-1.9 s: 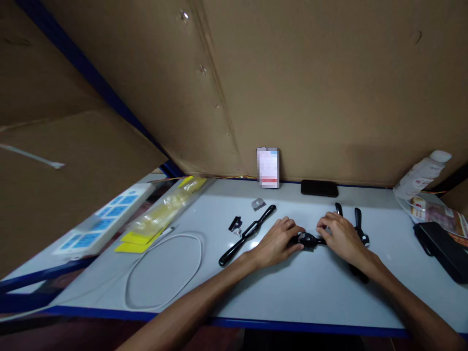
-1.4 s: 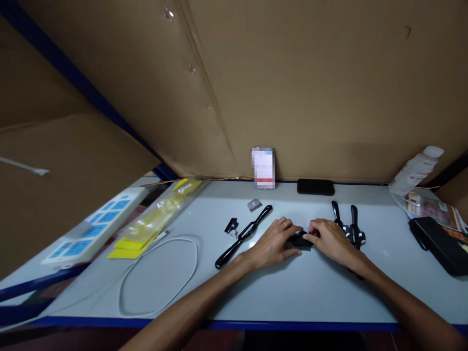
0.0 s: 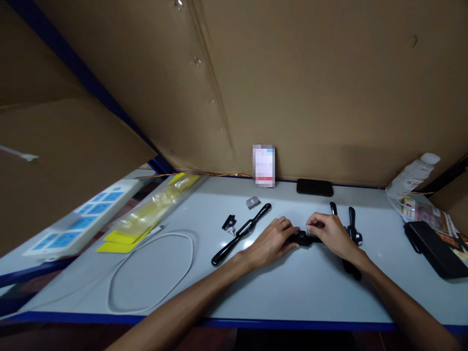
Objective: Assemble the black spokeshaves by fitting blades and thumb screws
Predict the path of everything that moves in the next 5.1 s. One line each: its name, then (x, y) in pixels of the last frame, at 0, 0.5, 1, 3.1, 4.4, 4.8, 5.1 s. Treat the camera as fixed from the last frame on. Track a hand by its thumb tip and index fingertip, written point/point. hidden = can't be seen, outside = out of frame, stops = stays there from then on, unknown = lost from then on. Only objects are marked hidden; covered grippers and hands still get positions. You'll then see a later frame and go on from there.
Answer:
left hand: (298, 245)/(301, 232) (298, 244)/(300, 233) (301, 245)/(300, 235) (298, 246)/(301, 233) (299, 247)/(296, 238) stops
right hand: (309, 226)/(307, 229) (302, 229)/(300, 236) (300, 233)/(296, 238) (335, 315)/(336, 329) (300, 233)/(299, 239) (305, 233)/(300, 236) (307, 233)/(301, 235)

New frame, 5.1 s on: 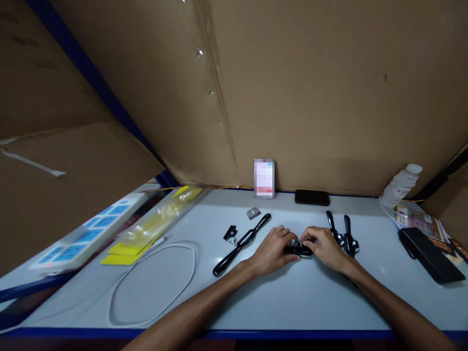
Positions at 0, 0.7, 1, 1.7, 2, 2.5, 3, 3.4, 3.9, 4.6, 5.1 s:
left hand: (299, 259)/(294, 248) (297, 259)/(294, 249) (297, 258)/(294, 249) (297, 258)/(295, 248) (297, 258)/(296, 248) (298, 257)/(297, 247) (300, 259)/(299, 248) (300, 259)/(302, 248) (303, 265)/(303, 239) (300, 258)/(301, 245) (300, 261)/(298, 247)
right hand: (306, 241)/(300, 243) (300, 241)/(299, 249) (301, 245)/(300, 253) (299, 243)/(298, 247) (303, 244)/(296, 251) (302, 243)/(296, 244) (304, 242)/(302, 252) (306, 244)/(297, 250) (306, 244)/(299, 248) (305, 255)/(297, 251) (301, 248)/(301, 251)

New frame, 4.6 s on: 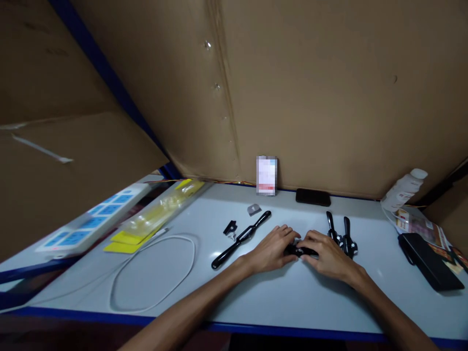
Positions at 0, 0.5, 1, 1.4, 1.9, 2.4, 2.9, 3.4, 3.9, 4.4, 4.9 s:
left hand: (298, 258)/(300, 244) (299, 261)/(297, 247) (297, 267)/(297, 249) (291, 255)/(292, 252) (290, 253)/(290, 253) (289, 253)/(294, 250) (290, 254)/(300, 249) stops
right hand: (303, 254)/(296, 250) (300, 247)/(299, 250) (302, 245)/(301, 250) (304, 242)/(302, 248) (304, 241)/(303, 248) (303, 245)/(300, 251) (301, 248)/(298, 251) (306, 244)/(304, 252) (307, 245)/(296, 249) (302, 249)/(303, 254) (302, 244)/(301, 252)

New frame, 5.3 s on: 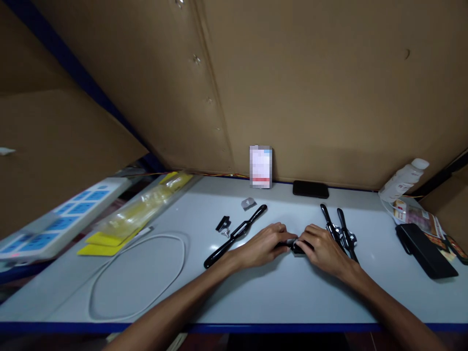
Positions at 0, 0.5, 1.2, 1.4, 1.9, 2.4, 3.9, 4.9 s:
left hand: (288, 248)/(297, 244) (287, 249)/(298, 243) (288, 248)/(297, 243) (288, 248)/(296, 244) (287, 249)/(299, 241) (287, 248)/(295, 242) (285, 251)/(287, 246) (285, 251)/(287, 247)
right hand: (299, 240)/(297, 247) (300, 241)/(293, 246) (305, 240)/(291, 246) (305, 241)/(289, 246) (301, 238)/(298, 237) (303, 238)/(296, 243) (305, 232)/(302, 237) (302, 239)/(298, 243)

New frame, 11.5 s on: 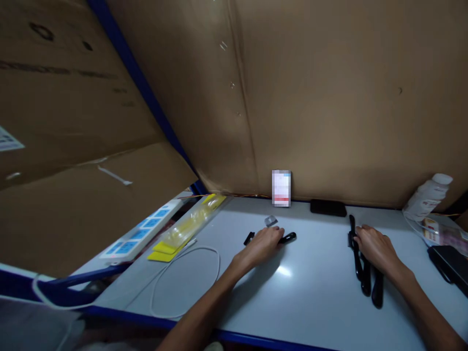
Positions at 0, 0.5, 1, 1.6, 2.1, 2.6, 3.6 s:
bare black spokeshave body: (268, 248) (317, 266) stops
left hand: (279, 245)/(281, 245) (276, 224)/(279, 217) (269, 221)/(266, 215) (275, 219)/(278, 219) stops
right hand: (358, 236)/(357, 237) (355, 228)/(355, 233) (323, 232)/(324, 237) (294, 195)/(290, 197) (291, 184)/(288, 172) (287, 184)/(287, 173) (291, 191)/(291, 190)

